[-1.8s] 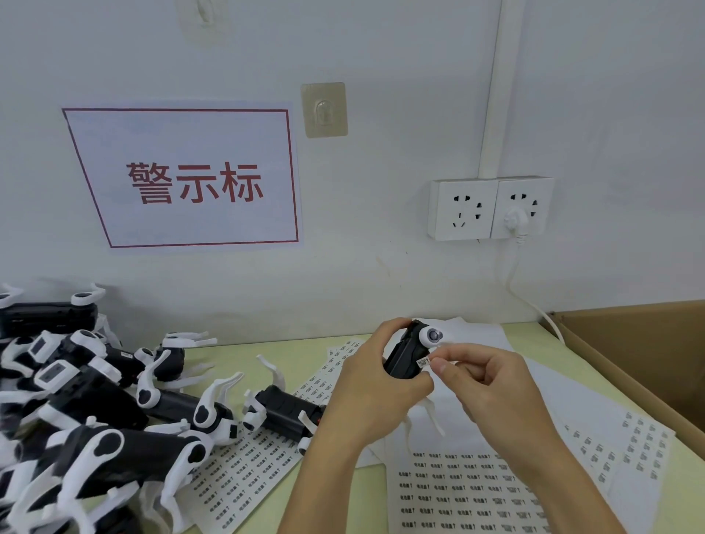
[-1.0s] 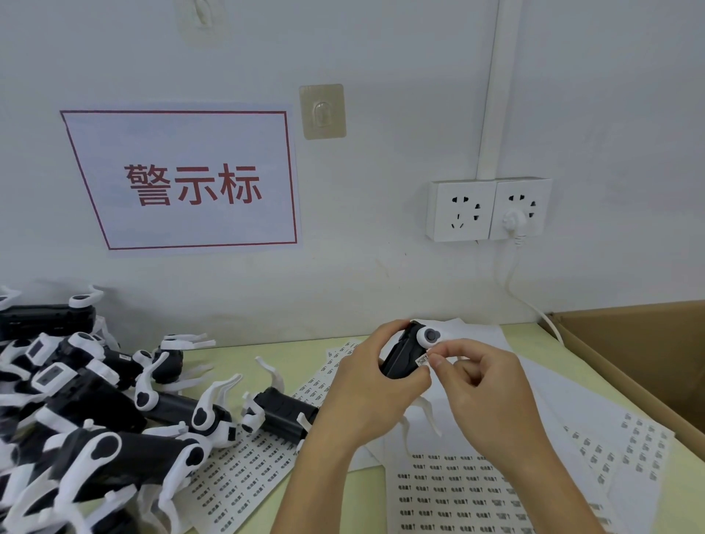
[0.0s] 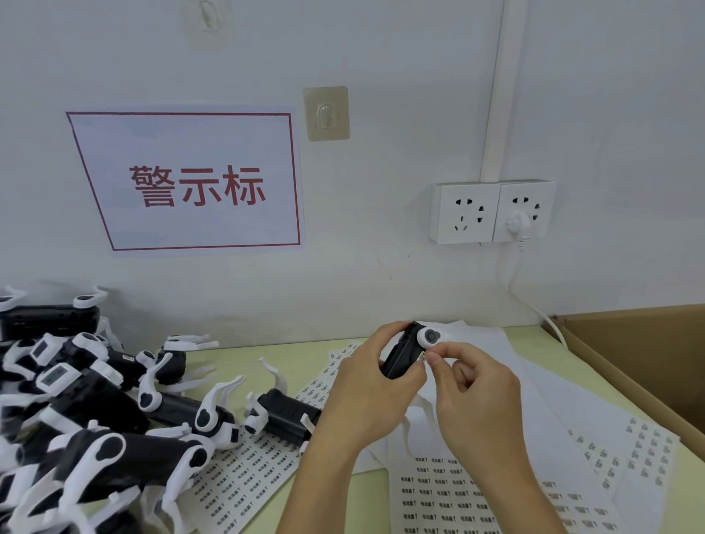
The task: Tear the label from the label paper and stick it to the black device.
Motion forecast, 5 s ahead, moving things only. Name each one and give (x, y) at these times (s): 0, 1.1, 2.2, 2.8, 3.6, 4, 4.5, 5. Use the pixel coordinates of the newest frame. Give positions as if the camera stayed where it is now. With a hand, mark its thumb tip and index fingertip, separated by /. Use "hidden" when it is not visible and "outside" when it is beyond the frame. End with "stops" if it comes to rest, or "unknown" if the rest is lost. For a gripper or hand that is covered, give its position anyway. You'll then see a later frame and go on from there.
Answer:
black robot dog toy with white legs: (403, 353) (392, 346) outside hidden hidden hidden hidden hidden
black robot dog toy with white legs: (286, 416) (286, 416) (286, 416) (298, 418) (406, 405) (375, 378) (395, 414) hidden
small white label: (423, 356) (404, 347) hidden hidden hidden hidden hidden hidden
left hand: (423, 358)/(425, 324) (397, 343)/(426, 324) (263, 319)/(288, 310) (285, 348)/(298, 337) (410, 385)/(411, 358) (371, 404)/(393, 388) (395, 391)/(401, 411) (321, 334)/(342, 334)
right hand: (427, 356)/(423, 366) (433, 390)/(393, 352) outside/(616, 379) (312, 433)/(332, 429) (444, 402)/(460, 385) (456, 356)/(439, 358) (423, 392)/(402, 371) (616, 396)/(571, 393)

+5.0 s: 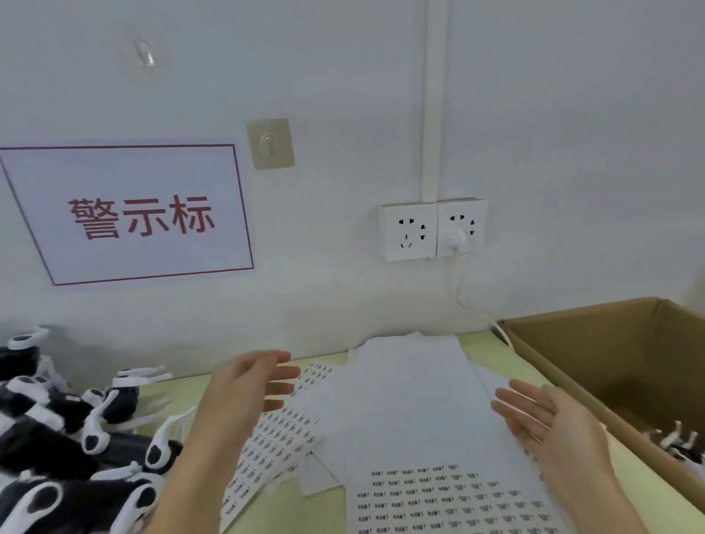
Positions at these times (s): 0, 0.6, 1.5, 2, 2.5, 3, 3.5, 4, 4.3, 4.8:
black robot dog toy with white legs: (121, 402) (111, 407) (342, 374) (388, 375) (370, 390) (351, 381) stops
black robot dog toy with white legs: (130, 449) (162, 458) (308, 455) (282, 433) (244, 429) stops
white label sheet: (424, 443) (424, 443) (424, 443) (424, 443) (424, 443) (408, 427) (394, 418) (386, 409) (390, 402) (398, 442)
left hand: (269, 359)/(290, 357) (176, 389)/(177, 394) (292, 367)/(310, 384) (319, 447)/(322, 403) (377, 400)/(389, 380) (485, 495)/(452, 425) (459, 420)/(454, 414) (434, 402)/(440, 410) (435, 408)/(434, 421) (341, 380)/(354, 390)
right hand: (542, 392)/(506, 393) (416, 397)/(395, 398) (380, 386)/(367, 401) (405, 383)/(419, 368) (482, 382)/(483, 385) (480, 442)/(474, 459) (468, 424)/(457, 406) (443, 413)/(444, 393) (440, 421)/(458, 406) (481, 403)/(475, 418)

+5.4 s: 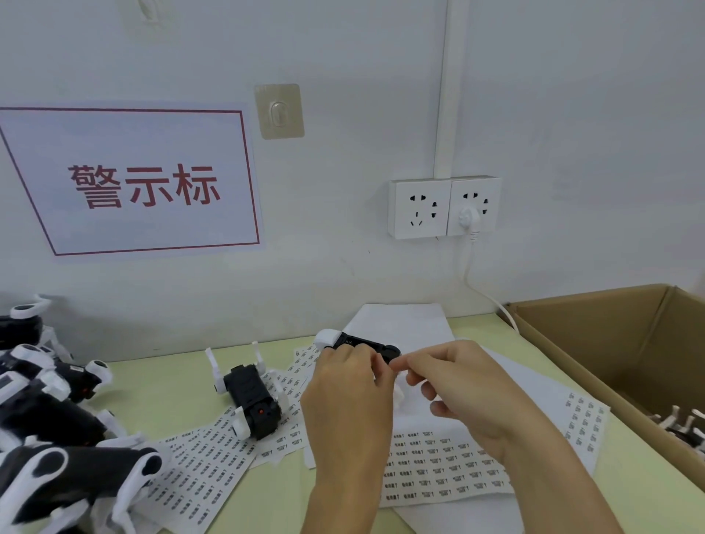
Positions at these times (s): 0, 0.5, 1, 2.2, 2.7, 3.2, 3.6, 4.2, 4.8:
black robot dog toy with white legs: (362, 348) (362, 348) (362, 348) (377, 363) stops
small white label: (391, 366) (427, 355) hidden (427, 367) (406, 372) stops
left hand: (377, 355)/(380, 373) (425, 369)/(438, 346) (369, 386)/(325, 343) (368, 353)/(354, 347) (378, 359)/(360, 348) stops
right hand: (410, 361)/(387, 369) (424, 343)/(420, 357) (471, 356)/(469, 364) (428, 373)/(428, 380) (403, 375)/(405, 381) (403, 373)/(405, 383) (401, 370)/(403, 383) stops

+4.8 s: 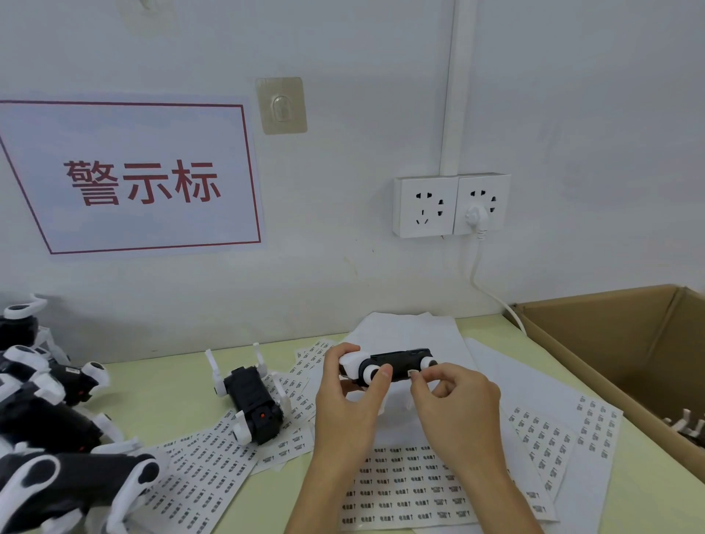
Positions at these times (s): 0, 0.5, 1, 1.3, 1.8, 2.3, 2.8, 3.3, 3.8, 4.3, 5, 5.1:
black robot dog toy with white legs: (253, 404) (253, 404) (253, 404) (253, 404) (253, 404) (253, 404) (253, 404) (253, 404) (253, 404) (253, 404) (253, 404) (263, 393)
left hand: (387, 364)/(369, 349) (389, 363)/(368, 348) (390, 368)/(371, 351) (391, 364)/(370, 351) (389, 367)/(371, 350) (388, 371)/(370, 349) (368, 359)/(362, 346) (369, 360)/(362, 347) (375, 358)/(366, 348) (322, 346)/(366, 364) (327, 351)/(342, 339) (305, 342)/(291, 333)
right hand: (409, 369)/(409, 384) (411, 372)/(413, 389) (410, 368)/(411, 386) (410, 369)/(411, 387) (412, 367)/(411, 384) (412, 365)/(419, 393) (395, 366)/(418, 336) (408, 362)/(417, 344) (405, 366)/(415, 352) (432, 366)/(418, 381) (442, 384)/(423, 380) (441, 384)/(423, 381)

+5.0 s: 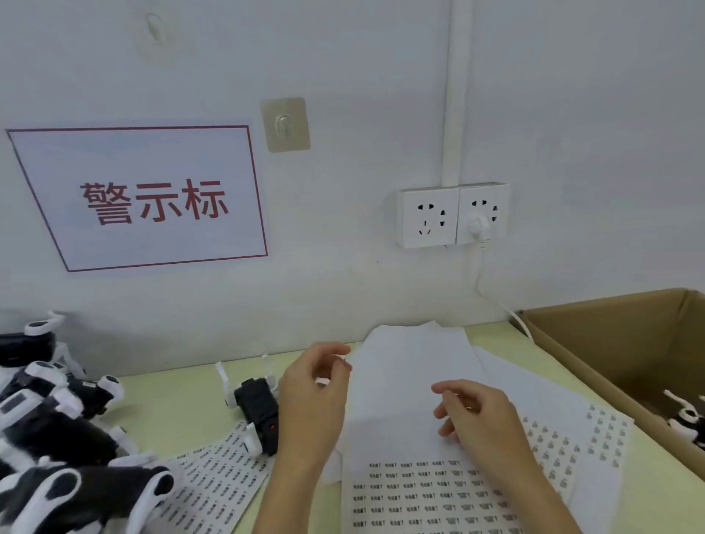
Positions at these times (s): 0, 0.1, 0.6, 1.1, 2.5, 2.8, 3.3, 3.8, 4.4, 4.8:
black robot dog toy with white legs: (259, 412) (268, 401) (324, 339) (409, 357) (392, 381) (381, 373) (385, 381) (390, 385) stops
small white label: hidden hidden hidden (426, 377) (407, 377) (398, 366) (398, 375) (403, 380) stops
left hand: (333, 363)/(348, 351) (311, 354)/(297, 345) (337, 353)/(312, 368) (375, 354)/(364, 358) (350, 369)/(372, 376) (342, 365)/(365, 369) (391, 376)/(397, 372) (399, 386)/(410, 378) stops
right hand: (448, 393)/(429, 390) (446, 394)/(428, 391) (435, 376)/(417, 372) (425, 371)/(404, 353) (433, 361)/(430, 353) (408, 373)/(427, 343) (409, 375)/(411, 345) (410, 378)/(415, 353) (412, 384)/(413, 357) (412, 385)/(414, 359)

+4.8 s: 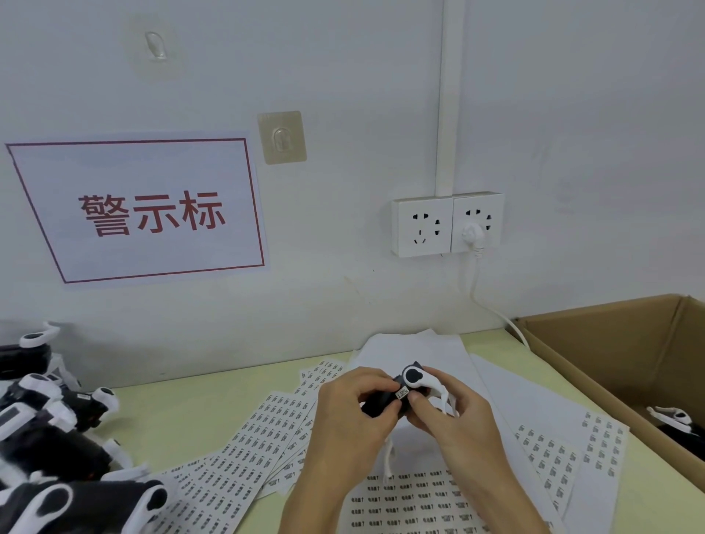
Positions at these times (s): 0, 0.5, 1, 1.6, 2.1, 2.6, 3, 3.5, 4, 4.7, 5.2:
small white label: (402, 392) (403, 394) (390, 392) (389, 392) (389, 392) (389, 380) (388, 383) (387, 393) hidden hidden hidden
left hand: (400, 399)/(409, 388) (400, 402)/(414, 399) (399, 394)/(402, 394) (391, 379)/(394, 406) (382, 395)/(390, 415) (398, 386)/(415, 398) (397, 393)/(409, 409) (399, 390)/(404, 394) (393, 387)/(399, 387) (397, 414)/(395, 409) (374, 379)/(375, 382)
right hand: (408, 394)/(410, 368) (407, 395)/(408, 374) (408, 393)/(398, 372) (407, 391)/(397, 373) (407, 395)/(394, 379) (411, 393)/(398, 375) (410, 394)/(399, 375) (409, 393)/(397, 374) (411, 393)/(400, 374) (403, 393)/(394, 378) (414, 392)/(400, 376)

